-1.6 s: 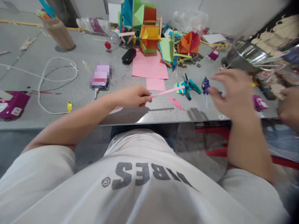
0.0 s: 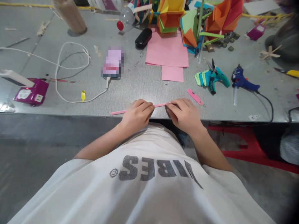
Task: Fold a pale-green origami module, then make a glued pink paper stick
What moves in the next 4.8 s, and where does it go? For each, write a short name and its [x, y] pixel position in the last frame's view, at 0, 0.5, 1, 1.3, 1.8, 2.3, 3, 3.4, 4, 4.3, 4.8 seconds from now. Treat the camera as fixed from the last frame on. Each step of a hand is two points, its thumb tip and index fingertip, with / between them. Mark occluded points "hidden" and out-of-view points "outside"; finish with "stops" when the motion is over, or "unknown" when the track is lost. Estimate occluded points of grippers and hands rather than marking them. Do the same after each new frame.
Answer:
pink paper stick: [149, 107] [149, 107] [150, 107] [150, 108] [148, 117] [150, 110] [147, 105] [139, 91] stops
left hand: [151, 111]/[156, 109] [161, 118]/[162, 106] [163, 118]/[161, 107] [157, 118]/[157, 109] [146, 118]/[152, 119] [151, 111]/[148, 113] [151, 107]/[146, 109] [143, 92]/[137, 97] [143, 91]/[137, 98] [143, 93]/[137, 98] [143, 94]/[137, 98]
right hand: [169, 109]/[165, 107] [165, 111]/[163, 106] [169, 108]/[167, 106] [171, 109]/[170, 107] [173, 118]/[170, 119] [182, 114]/[178, 112] [161, 106]/[163, 112] [171, 96]/[173, 104] [157, 123]/[157, 107] [156, 117]/[159, 102] [154, 124]/[157, 105]

